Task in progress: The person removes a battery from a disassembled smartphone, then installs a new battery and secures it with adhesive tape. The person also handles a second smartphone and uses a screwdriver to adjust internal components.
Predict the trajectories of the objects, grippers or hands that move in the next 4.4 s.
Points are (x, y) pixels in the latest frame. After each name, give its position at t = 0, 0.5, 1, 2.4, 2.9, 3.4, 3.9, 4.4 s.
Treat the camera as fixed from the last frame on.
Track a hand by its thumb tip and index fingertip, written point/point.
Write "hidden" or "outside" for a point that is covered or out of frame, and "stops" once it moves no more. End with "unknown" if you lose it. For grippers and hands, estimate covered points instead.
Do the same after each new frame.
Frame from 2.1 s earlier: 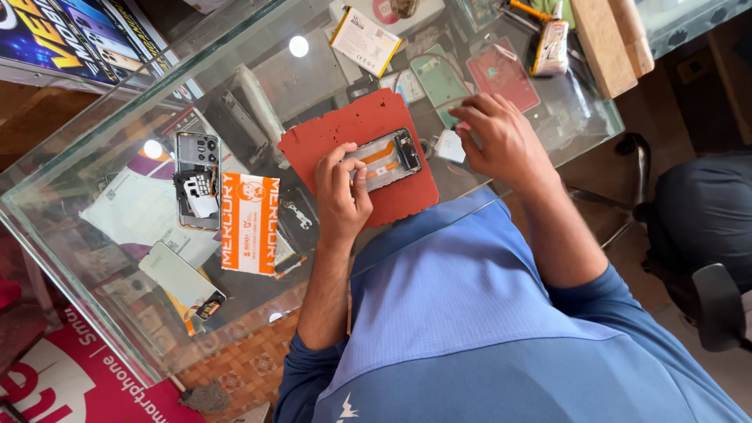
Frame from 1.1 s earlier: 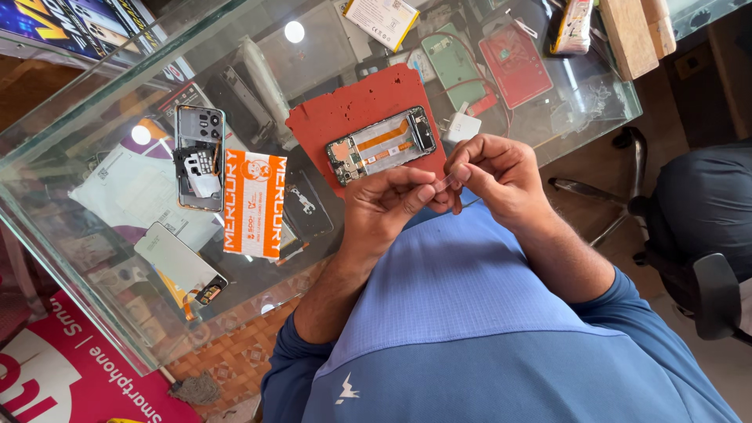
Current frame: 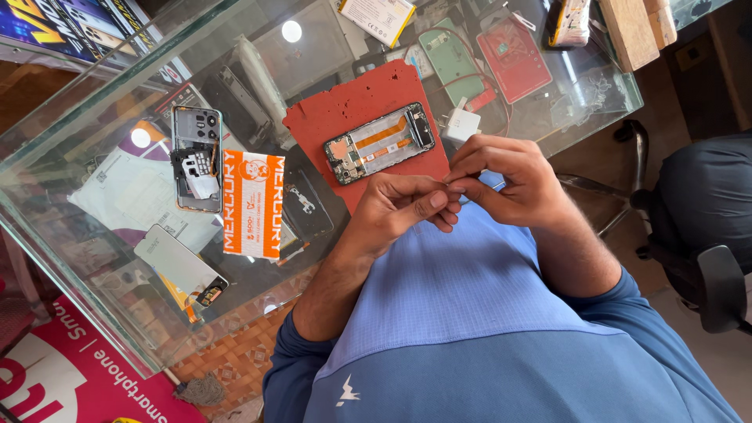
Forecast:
small clear adhesive tape strip: (445, 184) (441, 178) (403, 153) (375, 121) (374, 122) hidden hidden hidden
left hand: (440, 195)/(455, 195) (430, 187)/(450, 185) (405, 174)/(403, 156) (371, 149)/(371, 126) (385, 145)/(371, 126) (389, 147)/(373, 119) (373, 148)/(367, 124) (370, 148)/(366, 127)
right hand: (452, 186)/(458, 178) (437, 183)/(451, 175) (449, 212)/(451, 205) (389, 118)/(402, 122) (389, 118)/(413, 111) (398, 120)/(410, 114) (395, 123)/(399, 118) (392, 127)/(399, 118)

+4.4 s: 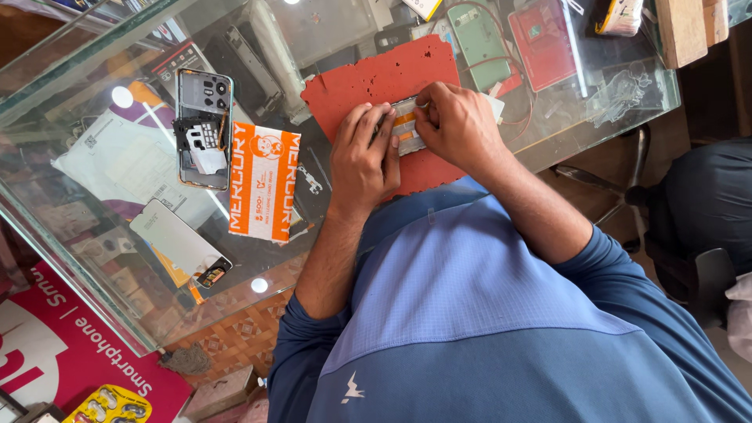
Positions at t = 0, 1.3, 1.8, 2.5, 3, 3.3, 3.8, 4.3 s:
small clear adhesive tape strip: hidden hidden hidden (477, 103) (456, 162) (456, 169) (458, 174) (424, 147)
left hand: (394, 134)/(391, 111) (390, 137)/(390, 111) (390, 138)/(392, 107) (396, 134)/(393, 107) (443, 170)/(453, 155) (445, 186)/(451, 175) (446, 187)/(460, 172) (411, 158)/(424, 155)
right hand: (417, 113)/(426, 104) (400, 134)/(423, 124) (534, 70)/(530, 42) (480, 105)/(494, 91) (458, 172)/(460, 159) (463, 172)/(470, 149) (461, 177)/(463, 167) (473, 188)/(484, 183)

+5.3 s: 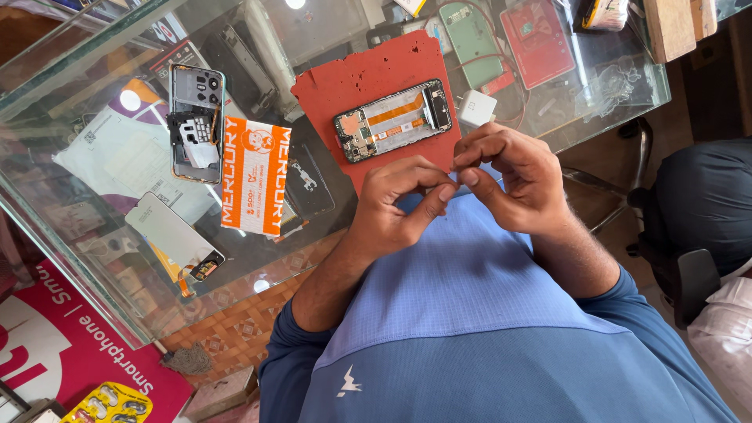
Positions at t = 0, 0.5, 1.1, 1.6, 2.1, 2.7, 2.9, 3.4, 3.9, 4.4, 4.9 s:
small clear adhesive tape strip: (454, 179) (454, 177) (445, 168) (430, 148) (409, 139) (397, 142) (400, 140) (402, 138) stops
left hand: (450, 192)/(450, 189) (443, 186)/(454, 186) (421, 170)/(434, 162) (436, 172)/(435, 152) (425, 178)/(415, 146) (381, 138)/(354, 107) (386, 133)/(360, 95) (395, 135)/(360, 87) (391, 134)/(359, 84) (397, 129)/(357, 79) (397, 130)/(359, 81)
right hand: (461, 173)/(462, 164) (462, 168)/(463, 166) (460, 195)/(462, 191) (455, 177)/(466, 166) (437, 155)/(442, 158) (415, 134)/(419, 142) (415, 134)/(421, 141) (411, 133)/(423, 138) (415, 130)/(437, 134) (426, 161)/(408, 134) (421, 155)/(415, 129)

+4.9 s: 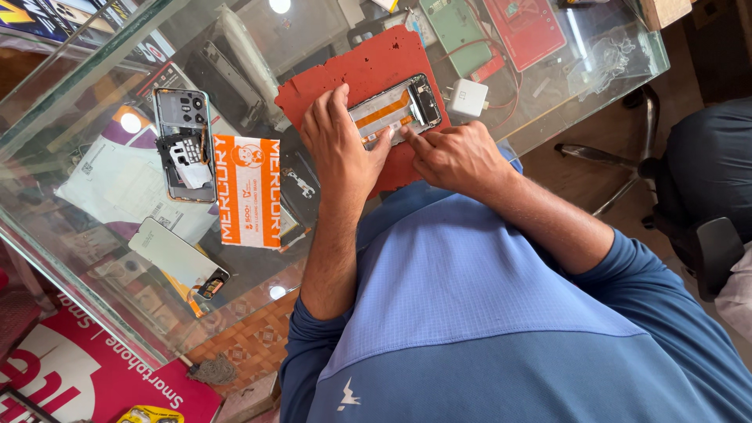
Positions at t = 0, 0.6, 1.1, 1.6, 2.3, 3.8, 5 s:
left hand: (390, 130)/(346, 85) (360, 132)/(341, 90) (358, 130)/(342, 94) (358, 129)/(342, 92) (358, 126)/(342, 93) (372, 128)/(375, 109) (359, 127)/(364, 112)
right hand: (418, 153)/(408, 127) (408, 136)/(413, 126) (406, 132)/(415, 127) (406, 130)/(418, 126) (405, 131)/(415, 127) (416, 152)/(415, 124) (411, 140)/(419, 129)

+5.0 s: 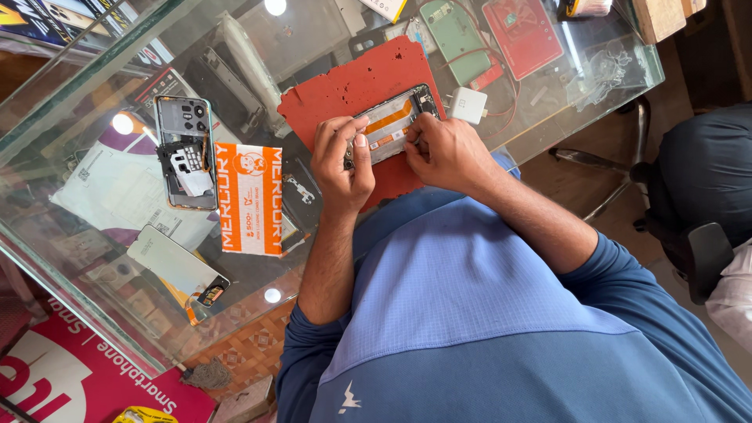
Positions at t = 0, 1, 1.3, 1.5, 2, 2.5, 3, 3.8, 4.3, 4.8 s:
white battery with yellow edges: (387, 7) (387, 7) (387, 7) (387, 7) (387, 7) (387, 7) (387, 7) (387, 7) (387, 7) (369, 4)
left hand: (359, 135)/(364, 120) (367, 136)/(374, 122) (366, 135)/(375, 122) (366, 135)/(375, 122) (367, 136)/(374, 123) (393, 146)/(397, 127) (398, 144)/(402, 134) (334, 136)/(335, 129) (287, 136)/(275, 129) (427, 171)/(411, 138)
right hand: (410, 148)/(418, 137) (409, 145)/(418, 137) (411, 142)/(419, 135) (409, 140)/(420, 133) (406, 142)/(426, 137) (408, 151)/(426, 147) (406, 151)/(427, 147) (446, 119)/(454, 117) (413, 62)/(415, 13) (386, 2)/outside

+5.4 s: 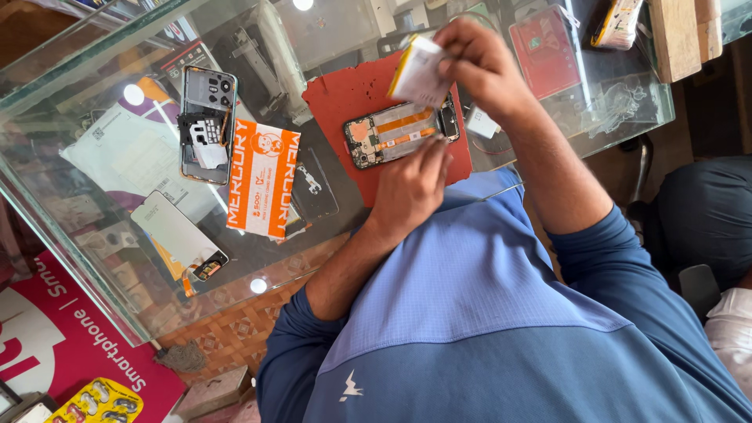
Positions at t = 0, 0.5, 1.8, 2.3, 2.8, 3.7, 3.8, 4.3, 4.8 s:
white battery with yellow edges: (423, 73) (401, 133) (413, 125) (412, 125) (413, 134) stops
left hand: (448, 158)/(442, 137) (390, 132)/(384, 124) (403, 140)/(391, 145) (405, 136)/(384, 153) (397, 151)/(377, 138) (401, 163)/(384, 137) stops
right hand: (444, 72)/(438, 53) (423, 121)/(412, 103) (449, 118)/(462, 118) (447, 118)/(460, 118) (444, 122)/(456, 117) (381, 116)/(386, 102) stops

